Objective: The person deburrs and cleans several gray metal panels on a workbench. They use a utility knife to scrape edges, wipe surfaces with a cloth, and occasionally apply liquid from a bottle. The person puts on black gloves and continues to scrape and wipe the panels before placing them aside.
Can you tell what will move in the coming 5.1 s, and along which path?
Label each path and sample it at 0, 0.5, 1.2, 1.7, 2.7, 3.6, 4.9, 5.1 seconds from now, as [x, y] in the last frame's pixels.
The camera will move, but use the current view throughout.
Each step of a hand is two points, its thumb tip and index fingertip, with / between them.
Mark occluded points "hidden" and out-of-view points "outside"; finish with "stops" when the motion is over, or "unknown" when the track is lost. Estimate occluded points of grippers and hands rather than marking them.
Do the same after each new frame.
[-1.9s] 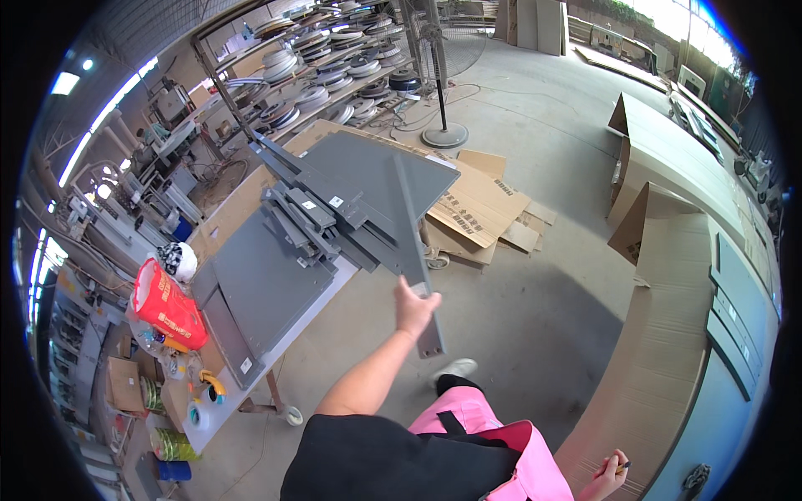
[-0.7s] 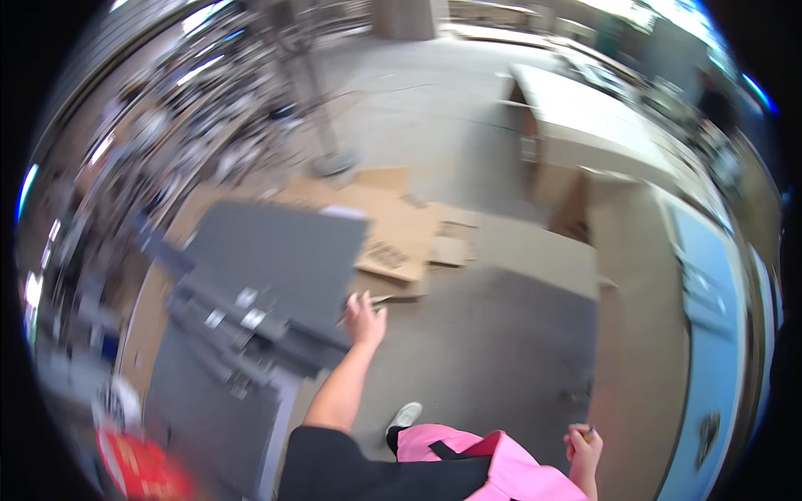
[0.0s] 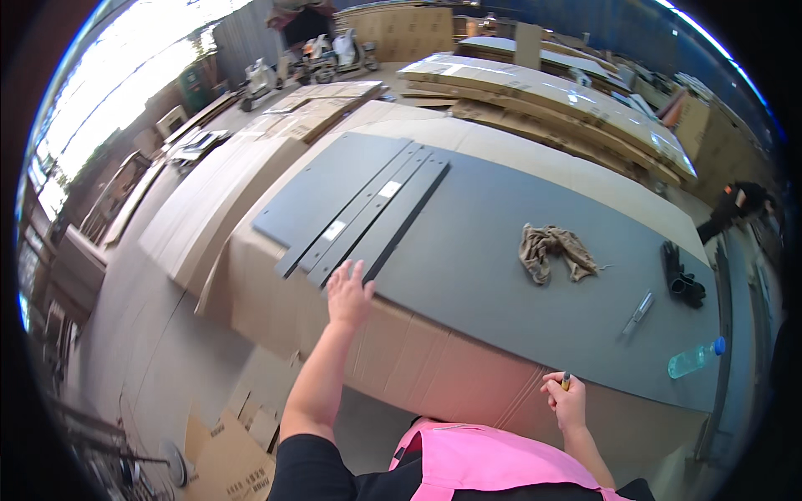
gray strip panel with end holes: [401, 218] [421, 237] [482, 293] [465, 276] [479, 292] [485, 293] [487, 291] [492, 308]
brown cloth rag: [554, 250] [554, 250] [554, 250] [567, 253] [460, 226] [445, 227] [432, 277] [472, 274]
yellow utility knife: [565, 381] [569, 342] [601, 386] [590, 379] [567, 366] [562, 374] [565, 370] [581, 357]
left hand: [372, 289]/[357, 265] [395, 290]/[378, 256] [423, 259]/[448, 238] [560, 263]/[569, 233] [458, 257]/[469, 248] [438, 256]/[453, 246] [421, 272]/[428, 258] [466, 267]/[473, 253]
right hand: [548, 383]/[544, 381] [553, 340]/[549, 337] [588, 378]/[587, 374] [541, 374]/[554, 342] [551, 376]/[562, 344] [547, 381]/[561, 351] [548, 370]/[563, 347] [567, 359]/[578, 345]

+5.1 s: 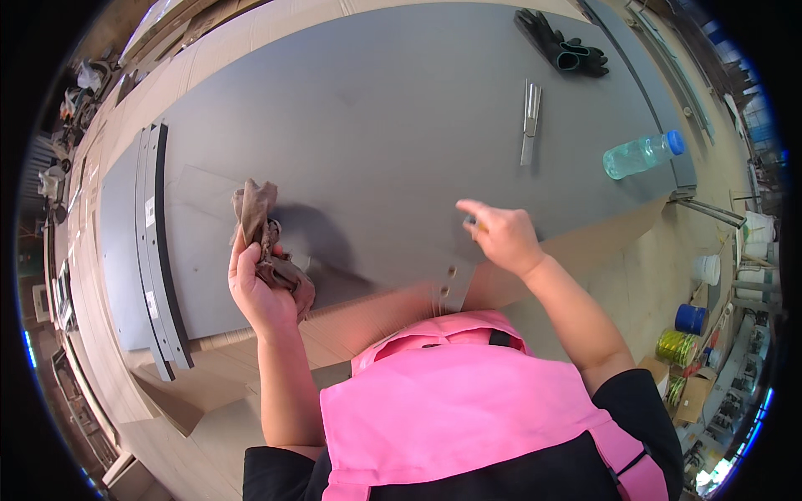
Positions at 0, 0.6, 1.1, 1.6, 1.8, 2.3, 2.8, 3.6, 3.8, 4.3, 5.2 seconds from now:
gray strip panel with end holes: [328, 238] [323, 245] [343, 194] [310, 177] [302, 161] [303, 160] [320, 177] [346, 217] [346, 217] [334, 121] [371, 87]
gray strip panel with purple sticker: [154, 245] [154, 245] [154, 245] [154, 245] [154, 245] [154, 245] [154, 245] [154, 245] [154, 245] [154, 245] [183, 263]
brown cloth rag: [266, 244] [268, 239] [244, 225] [413, 211] [343, 169] [216, 112] [412, 238] [262, 229] [215, 175] [234, 215] [228, 204]
yellow utility knife: [479, 225] [513, 248] [539, 266] [481, 252] [478, 245] [480, 247] [503, 264] [480, 169] [436, 188] [420, 160] [382, 178]
left hand: [251, 248]/[249, 218] [257, 229]/[256, 207] [216, 218]/[217, 191] [408, 231]/[423, 207] [346, 188]/[354, 158] [220, 116]/[223, 99] [391, 240]/[409, 219] [220, 225]/[216, 191] [177, 177]/[169, 147] [189, 262]/[172, 254] [239, 348]/[224, 328]
right hand: [462, 238]/[465, 212] [455, 322]/[440, 309] [512, 259]/[519, 249] [462, 273]/[473, 219] [463, 285]/[474, 221] [460, 278]/[474, 222] [480, 277]/[507, 229] [467, 176]/[468, 146] [412, 211]/[422, 163] [418, 191]/[418, 143] [241, 257]/[218, 205]

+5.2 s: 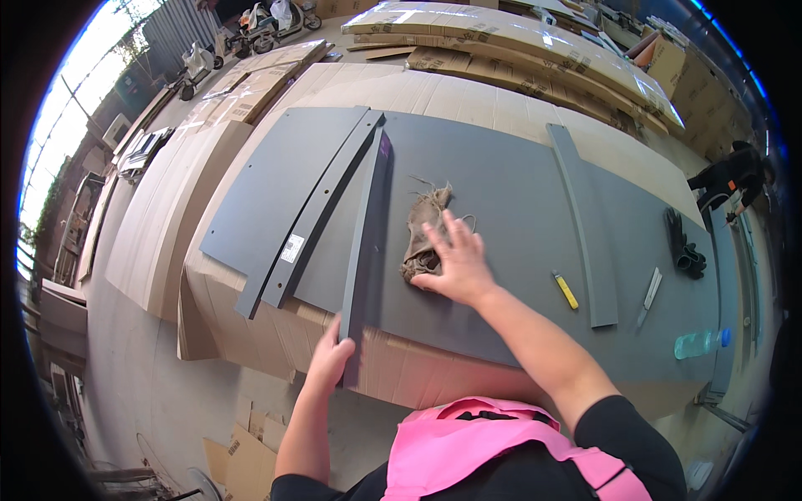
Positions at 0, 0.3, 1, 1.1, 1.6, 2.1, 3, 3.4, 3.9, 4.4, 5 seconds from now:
gray strip panel with purple sticker: [363, 244] [381, 269] [488, 237] [491, 242] [493, 165] [393, 236] [417, 197] [348, 199] [478, 248] [473, 154] [417, 181]
brown cloth rag: [426, 232] [445, 233] [636, 148] [608, 168] [500, 229] [435, 300] [464, 257] [589, 333] [532, 352] [619, 271] [675, 182]
left hand: [359, 344]/[349, 319] [381, 374]/[375, 352] [380, 435]/[388, 411] [393, 425]/[409, 396] [453, 327]/[481, 323] [314, 100]/[314, 112] [351, 150]/[404, 148] [240, 138]/[292, 132] [415, 146]/[432, 154] [462, 174]/[483, 197] [375, 301]/[399, 296]
right hand: [422, 279]/[433, 228] [440, 260]/[433, 241] [674, 131]/[649, 113] [654, 136]/[621, 112] [493, 229]/[464, 217] [445, 357]/[424, 293] [474, 337]/[499, 273] [578, 351]/[568, 341] [565, 364]/[520, 358] [594, 282]/[605, 248] [654, 169]/[650, 179]

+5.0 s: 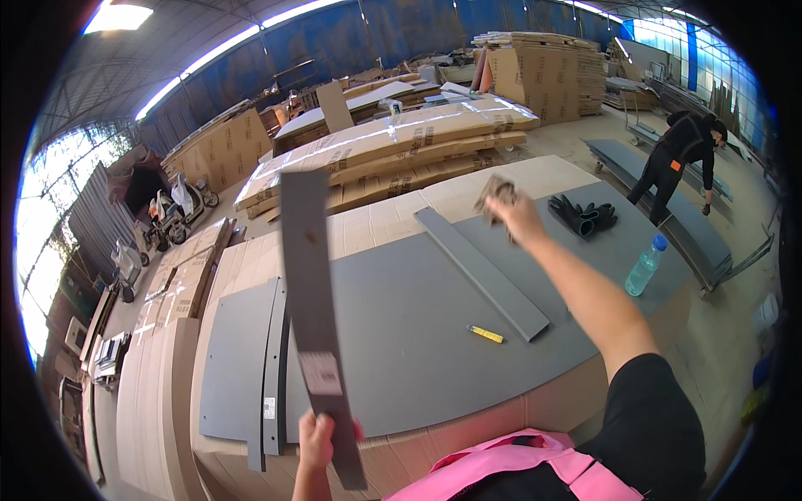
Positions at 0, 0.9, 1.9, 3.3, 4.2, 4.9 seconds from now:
gray strip panel with purple sticker: [315, 326] [482, 276] stops
gray strip panel with groove and white label: [273, 363] [273, 363] [352, 364] stops
brown cloth rag: [497, 198] [544, 292] [405, 343] [421, 356] stops
left hand: [321, 411]/[345, 405] [336, 341]/[316, 327] [361, 429]/[329, 407] [496, 239]/[498, 212] [396, 340]/[406, 346] [483, 375]/[476, 370]
right hand: [481, 200]/[487, 208] [540, 305]/[544, 286] [405, 365]/[402, 324] [497, 240]/[491, 236] [456, 338]/[450, 335] [469, 317]/[442, 309]

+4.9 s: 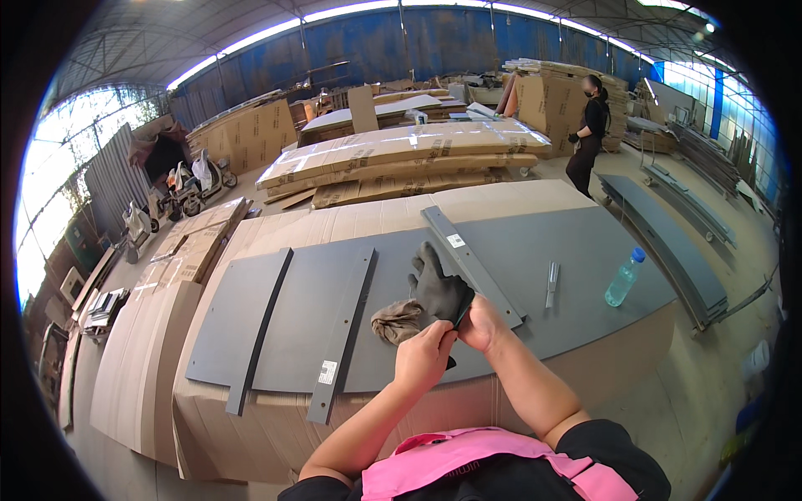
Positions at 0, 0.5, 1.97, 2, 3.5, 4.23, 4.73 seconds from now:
gray strip panel with groove and white label: [343, 331] [343, 331] [343, 331] [343, 331] [351, 324] [363, 329] [363, 317]
brown cloth rag: [397, 321] [397, 321] [397, 321] [397, 321] [391, 320] [358, 252] [331, 337]
left hand: [457, 336]/[452, 330] [445, 314]/[435, 312] [396, 350]/[405, 344] [399, 349]/[406, 344] [346, 389]/[324, 364] [349, 410]/[335, 388] [352, 402]/[341, 377]
right hand: [451, 283]/[430, 275] [429, 291]/[422, 275] [415, 338]/[424, 334] [412, 342]/[421, 339] [397, 340]/[391, 315] [369, 256]/[362, 253] [354, 354]/[339, 347]

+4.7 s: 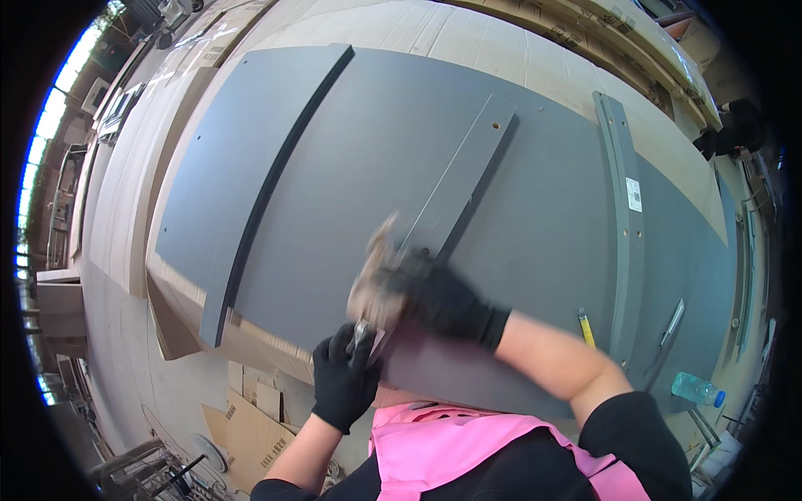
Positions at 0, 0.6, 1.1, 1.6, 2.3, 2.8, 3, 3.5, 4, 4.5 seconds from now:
gray strip panel with groove and white label: [441, 219] [426, 254] [436, 257] [477, 262] [498, 281] stops
brown cloth rag: [378, 282] [361, 412] [505, 351] [529, 330] [448, 391] [579, 417] [611, 449] [655, 415] [666, 412] [668, 420]
plastic bottle with blue cap: [697, 390] [697, 390] [697, 390] [697, 390] [697, 390] [697, 390] [697, 390] [700, 378] [692, 423] [693, 431]
left hand: [376, 364]/[372, 331] [348, 382]/[354, 363] [400, 388]/[365, 346] [441, 408]/[430, 369] [441, 416]/[451, 372] [540, 441]/[572, 409] [621, 437]/[633, 403] [666, 391]/[664, 397] [678, 391]/[672, 397] [679, 398]/[673, 407]
right hand: [406, 298]/[385, 280] [391, 405]/[376, 392] [527, 356]/[515, 324] [539, 327]/[558, 287] [461, 441]/[470, 397] [632, 420]/[634, 403] [657, 426]/[666, 414] [684, 368]/[701, 357] [672, 425]/[695, 404] [685, 431]/[698, 412]

